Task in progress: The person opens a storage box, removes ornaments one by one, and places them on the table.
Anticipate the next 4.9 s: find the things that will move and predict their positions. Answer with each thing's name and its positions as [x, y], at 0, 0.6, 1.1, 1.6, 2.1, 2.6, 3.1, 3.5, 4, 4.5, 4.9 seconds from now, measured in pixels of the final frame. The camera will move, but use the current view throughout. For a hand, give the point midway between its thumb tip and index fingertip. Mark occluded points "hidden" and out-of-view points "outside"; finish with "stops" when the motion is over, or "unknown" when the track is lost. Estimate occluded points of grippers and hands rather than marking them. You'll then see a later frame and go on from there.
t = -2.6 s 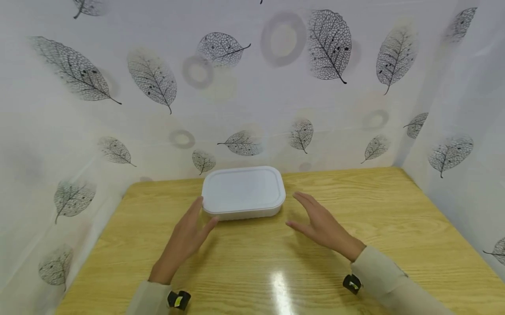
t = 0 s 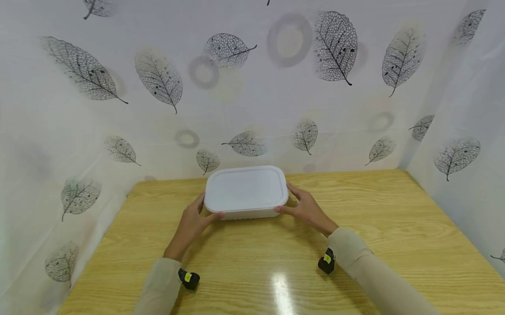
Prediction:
white plastic lid: [246, 189] [246, 188] [247, 191] [246, 195] [247, 210] [250, 226] [251, 242] [252, 253] [251, 255] stops
left hand: [215, 201] [213, 201] [213, 203] [211, 209] [210, 226] [210, 246] [209, 265] [207, 276] [210, 275] [210, 277] [211, 281]
right hand: [280, 195] [281, 195] [282, 199] [283, 204] [290, 220] [296, 237] [300, 253] [301, 265] [296, 264] [293, 265] [292, 268]

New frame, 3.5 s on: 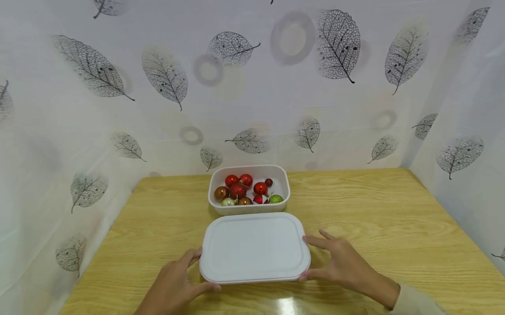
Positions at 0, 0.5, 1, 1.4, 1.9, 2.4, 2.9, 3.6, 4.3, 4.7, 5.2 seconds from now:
left hand: [210, 268] [213, 268] [213, 270] [214, 274] [214, 276] [215, 267] [207, 232] [205, 203] [208, 199] [212, 198] [213, 198]
right hand: [302, 259] [297, 259] [294, 259] [293, 263] [293, 264] [295, 258] [293, 226] [276, 198] [265, 185] stops

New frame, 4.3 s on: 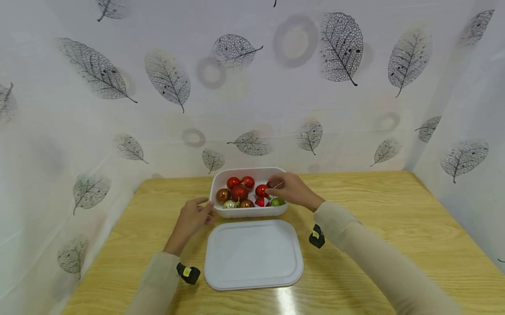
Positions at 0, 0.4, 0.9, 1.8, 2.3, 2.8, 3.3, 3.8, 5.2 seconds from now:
shiny red ball ornament: [262, 191] [262, 191] [262, 191] [259, 191] [258, 191] [258, 190] [262, 187] [270, 179] [301, 178]
right hand: [267, 188] [264, 186] [263, 186] [259, 190] [257, 191] [257, 190] [260, 186] [269, 178] [302, 176]

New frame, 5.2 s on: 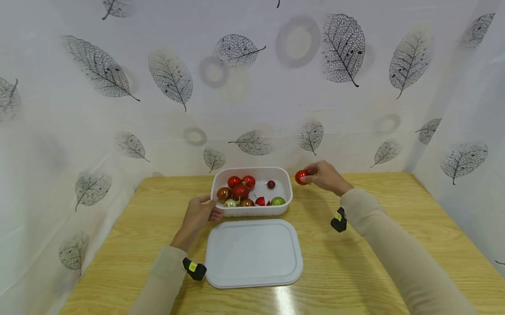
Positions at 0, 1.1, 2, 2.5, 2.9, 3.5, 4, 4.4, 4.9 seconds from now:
shiny red ball ornament: [302, 178] [301, 189] stops
right hand: [302, 176] [302, 187] [305, 183] [303, 176] [296, 175] [279, 180] [267, 190] [263, 195] [261, 202]

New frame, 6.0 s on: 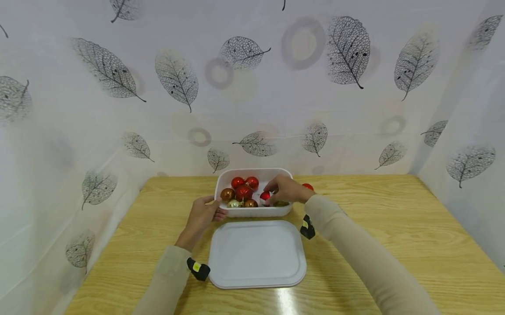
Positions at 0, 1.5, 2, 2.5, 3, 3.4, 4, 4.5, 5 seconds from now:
red and white ball ornament: [266, 198] [295, 179] [311, 178] [323, 184] [325, 191] stops
right hand: [264, 198] [293, 180] [310, 178] [323, 184] [326, 190] [326, 193] [328, 193] [329, 185] [316, 179]

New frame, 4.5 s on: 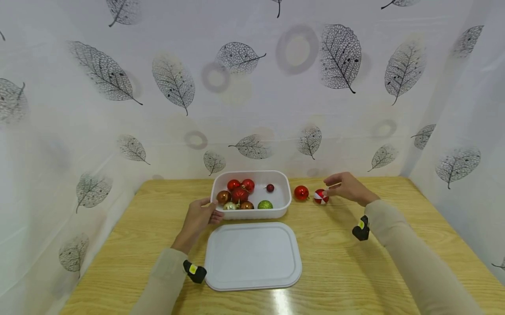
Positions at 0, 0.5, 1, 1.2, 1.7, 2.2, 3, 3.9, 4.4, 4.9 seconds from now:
green ball ornament: [265, 206] [265, 206] [265, 206] [265, 206] [265, 206] [265, 206] [262, 206] [264, 203] [268, 198] [277, 190]
right hand: [323, 187] [311, 181] [295, 181] [286, 185] [269, 196] [264, 202] [261, 205] [262, 201] [267, 196] [276, 188]

